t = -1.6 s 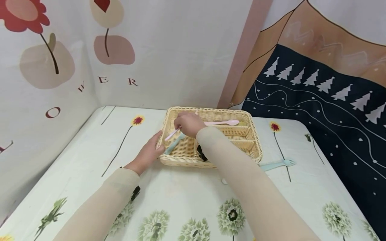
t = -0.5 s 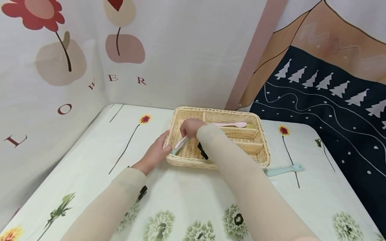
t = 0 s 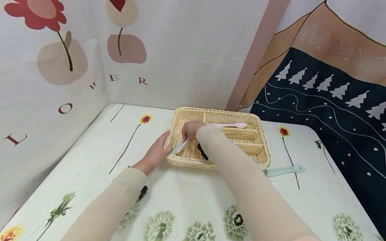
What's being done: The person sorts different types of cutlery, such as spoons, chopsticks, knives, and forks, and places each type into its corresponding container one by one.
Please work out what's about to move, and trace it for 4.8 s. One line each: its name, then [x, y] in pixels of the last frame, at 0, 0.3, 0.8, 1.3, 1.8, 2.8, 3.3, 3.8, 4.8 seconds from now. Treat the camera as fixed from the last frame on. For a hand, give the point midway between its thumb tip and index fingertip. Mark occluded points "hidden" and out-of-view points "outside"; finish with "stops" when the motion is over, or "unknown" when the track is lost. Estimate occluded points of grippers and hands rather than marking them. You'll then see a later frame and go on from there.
pink plastic knife: [186, 142] [187, 145] [191, 145] [192, 147] [195, 142] stops
right hand: [183, 142] [185, 144] [185, 145] [185, 142] [180, 126] [209, 132] [227, 143] [247, 148] [264, 166]

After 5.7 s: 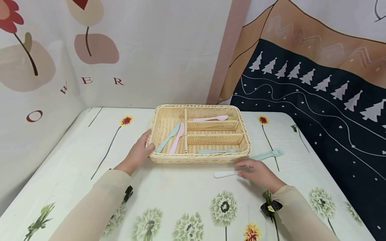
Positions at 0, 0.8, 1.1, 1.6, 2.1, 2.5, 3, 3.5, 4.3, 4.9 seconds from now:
white plastic knife: [235, 173] [235, 172] [236, 174] [236, 174] [235, 175] [235, 177] [233, 175] [228, 176] [216, 158] [201, 143]
right hand: [231, 170] [229, 173] [230, 175] [233, 177] [236, 178] [233, 179] [230, 177] [225, 176] [212, 158] [197, 143]

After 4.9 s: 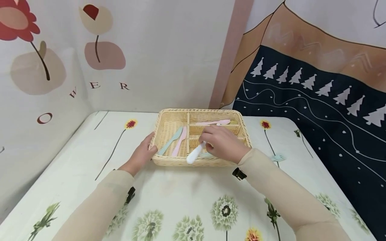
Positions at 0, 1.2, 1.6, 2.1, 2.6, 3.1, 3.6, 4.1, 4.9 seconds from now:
white plastic knife: [203, 145] [181, 125] [175, 125] [169, 128] [169, 132] [167, 138] [165, 143] [168, 144] [174, 141]
right hand: [198, 145] [177, 125] [172, 126] [167, 129] [165, 132] [166, 136] [164, 140] [165, 141] [162, 129]

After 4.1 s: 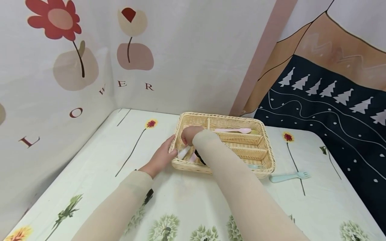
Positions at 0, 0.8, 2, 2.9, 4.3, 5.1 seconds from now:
right hand: [184, 144] [183, 132] [243, 128] [274, 146] [282, 173] [283, 177]

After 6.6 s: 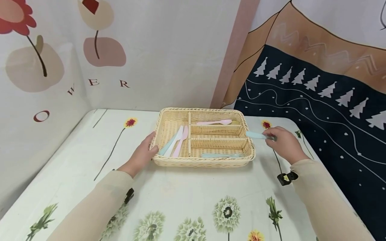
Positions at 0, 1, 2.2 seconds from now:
light teal plastic fork: [265, 137] [234, 137] [221, 150]
right hand: [260, 138] [230, 139] [218, 151]

